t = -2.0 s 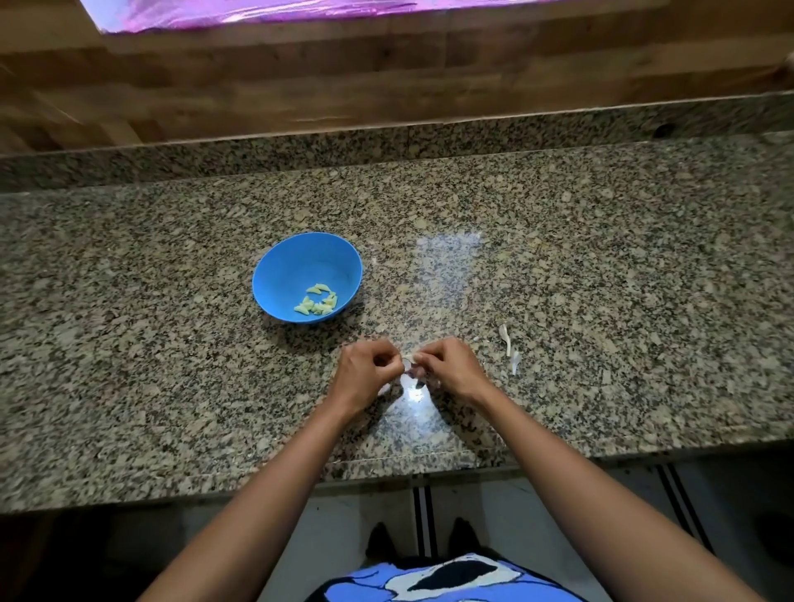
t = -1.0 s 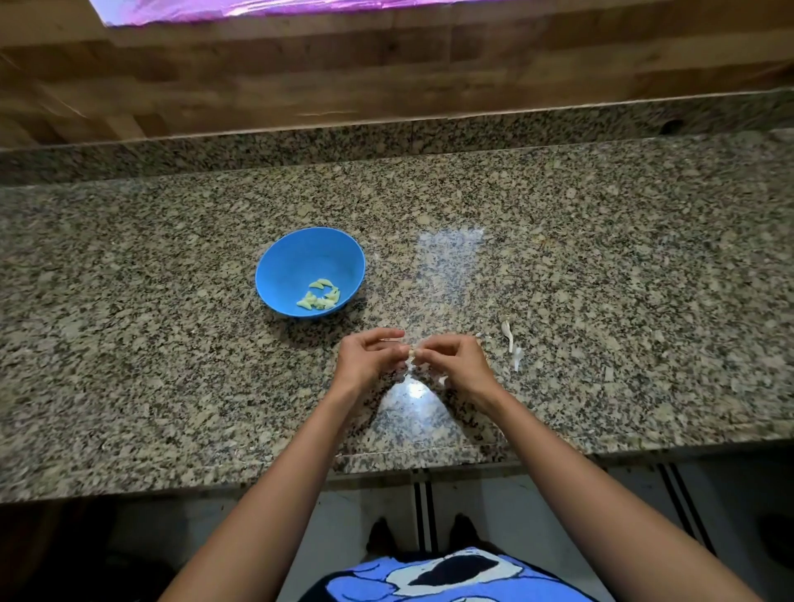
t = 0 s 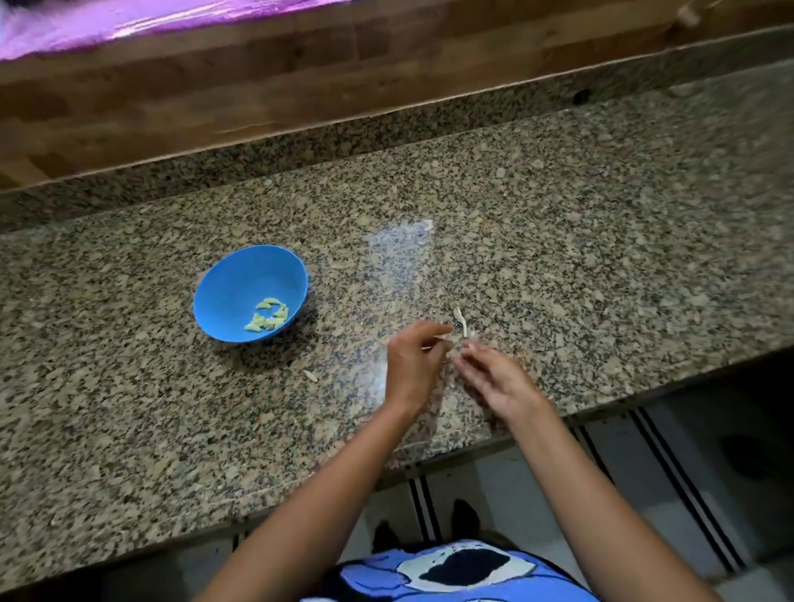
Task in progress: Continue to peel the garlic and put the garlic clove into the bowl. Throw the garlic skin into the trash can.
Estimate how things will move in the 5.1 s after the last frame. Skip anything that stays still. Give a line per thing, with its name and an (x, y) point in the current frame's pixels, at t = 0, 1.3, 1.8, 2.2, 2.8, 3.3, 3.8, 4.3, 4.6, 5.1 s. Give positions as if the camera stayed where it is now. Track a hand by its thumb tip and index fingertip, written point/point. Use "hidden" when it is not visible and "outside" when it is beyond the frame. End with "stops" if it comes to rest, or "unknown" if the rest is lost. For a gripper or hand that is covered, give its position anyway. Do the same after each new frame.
bunch of white garlic skin: (458, 345) (486, 371) (381, 388) outside outside outside hidden hidden hidden hidden
left hand: (441, 340)/(445, 328) (444, 331)/(445, 314) (325, 392)/(325, 384) outside outside outside outside outside outside (315, 374)/(300, 362)
right hand: (466, 349)/(459, 342) (487, 355)/(479, 350) (380, 372)/(371, 376) outside outside outside outside outside outside (431, 357)/(430, 341)

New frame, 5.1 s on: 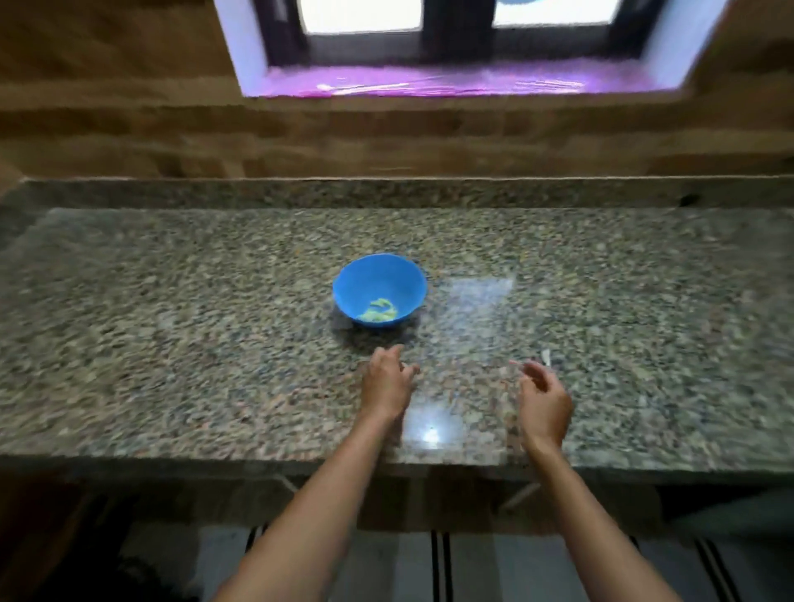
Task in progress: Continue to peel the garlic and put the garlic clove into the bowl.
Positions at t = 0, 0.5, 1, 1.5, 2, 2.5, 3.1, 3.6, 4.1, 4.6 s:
garlic stalk with root base: (546, 357) (531, 357) (515, 357) (509, 363) (502, 370) hidden hidden (559, 381) stops
left hand: (416, 365)/(403, 354) (398, 288)/(400, 289) (520, 350)/(521, 346) (513, 366)/(514, 359) (503, 359)/(507, 362) (458, 362)/(463, 368) (477, 358)/(479, 357) (478, 355)/(478, 354) (471, 354)/(468, 367) (481, 372)/(486, 362)
right hand: (524, 375)/(524, 363) (543, 344)/(553, 346) (518, 348)/(522, 341) (511, 360)/(507, 357) (509, 363)/(505, 356) (529, 357)/(546, 354) (480, 361)/(474, 367) (478, 350)/(477, 364) (478, 359)/(478, 367) (479, 377)/(480, 380)

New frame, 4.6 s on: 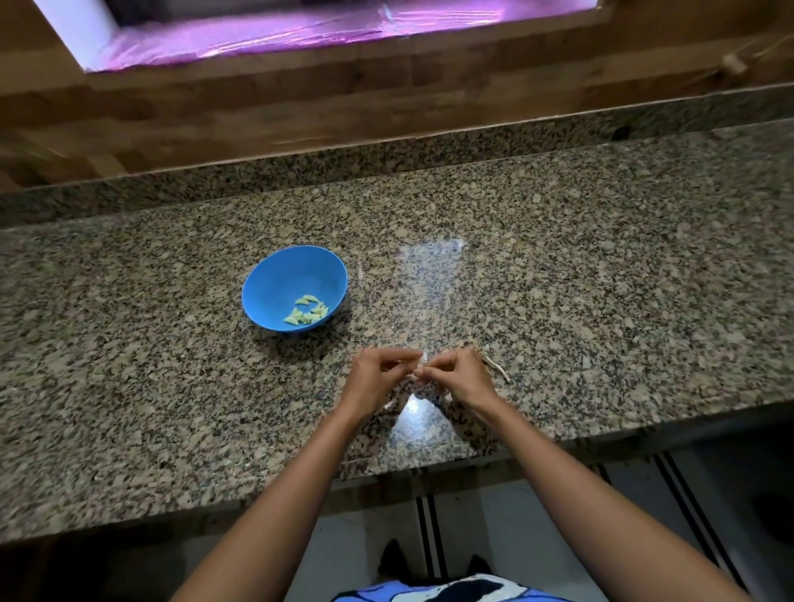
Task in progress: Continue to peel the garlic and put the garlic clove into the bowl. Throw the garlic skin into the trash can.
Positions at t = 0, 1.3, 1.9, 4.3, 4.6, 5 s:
left hand: (416, 365)/(420, 352) (402, 361)/(400, 354) (461, 364)/(458, 339) outside outside outside
right hand: (413, 371)/(415, 375) (433, 354)/(417, 361) (486, 378)/(484, 373) outside outside outside

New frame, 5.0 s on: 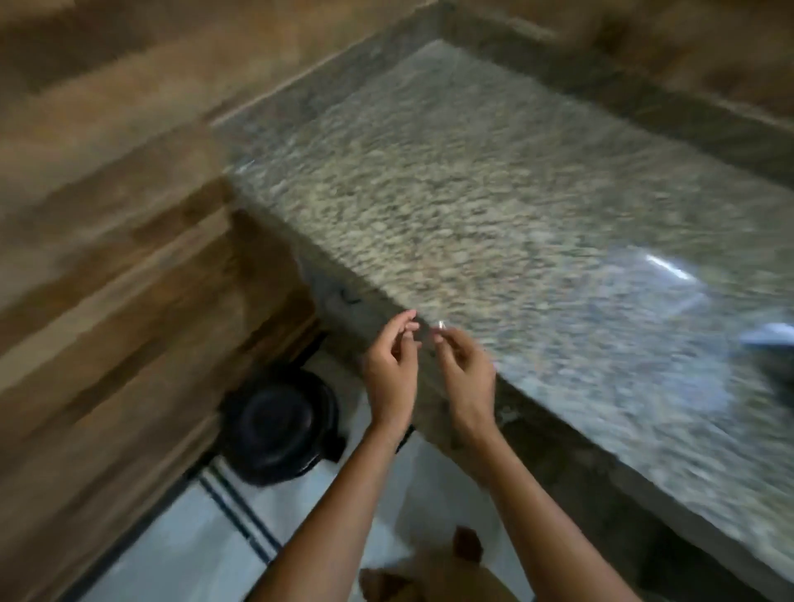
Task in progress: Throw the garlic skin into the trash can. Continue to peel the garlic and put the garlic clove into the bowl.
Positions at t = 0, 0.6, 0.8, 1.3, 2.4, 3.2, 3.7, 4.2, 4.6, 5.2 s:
left hand: (405, 333)/(412, 312) outside outside outside outside outside outside outside outside outside
right hand: (436, 338)/(426, 330) outside outside outside outside outside outside outside outside outside

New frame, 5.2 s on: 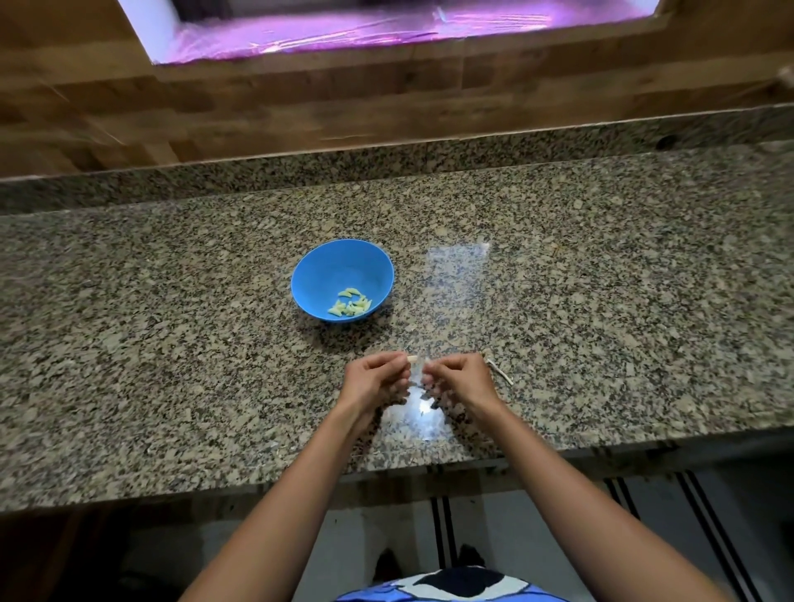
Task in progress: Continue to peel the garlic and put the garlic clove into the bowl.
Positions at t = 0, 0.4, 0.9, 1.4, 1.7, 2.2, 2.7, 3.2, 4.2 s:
garlic stalk with root base: (500, 371) (500, 371) (501, 365) (502, 359) (471, 391) (459, 390) (446, 390) (452, 453) (575, 461)
small garlic clove: (412, 359) (387, 360) (357, 361) stops
left hand: (405, 364)/(408, 360) (383, 366)/(382, 359) (436, 343)/(413, 317) (429, 421)/(438, 409) (449, 371)/(455, 359) (463, 399)/(472, 392) (256, 435)/(283, 400) (292, 451)/(325, 413) (474, 433)/(502, 399)
right hand: (426, 362)/(424, 369) (439, 368)/(434, 362) (469, 363)/(476, 330) (501, 362)/(501, 344) (465, 367)/(456, 367) (458, 363)/(445, 368) (451, 358)/(442, 359) (473, 421)/(457, 424) (603, 436)/(588, 435)

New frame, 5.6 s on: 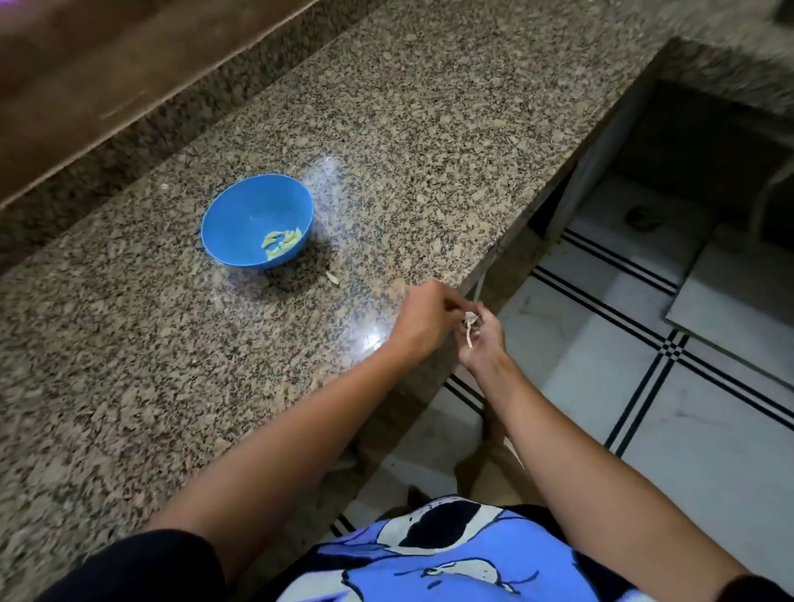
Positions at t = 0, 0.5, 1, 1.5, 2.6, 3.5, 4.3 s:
garlic stalk with root base: (469, 328) (485, 315) (508, 296) (489, 320) (483, 281) (480, 304) (468, 273)
left hand: (458, 307)/(466, 305) (430, 279)/(432, 248) (488, 228)/(496, 214) (457, 243)/(469, 234) (421, 236)/(430, 217) (447, 264)/(455, 255) (435, 276)/(444, 284)
right hand: (478, 303)/(467, 305) (492, 293)/(488, 292) (510, 273)/(508, 272) (491, 294)/(490, 296) (488, 256)/(483, 257) (485, 284)/(481, 282) (474, 251)/(469, 249)

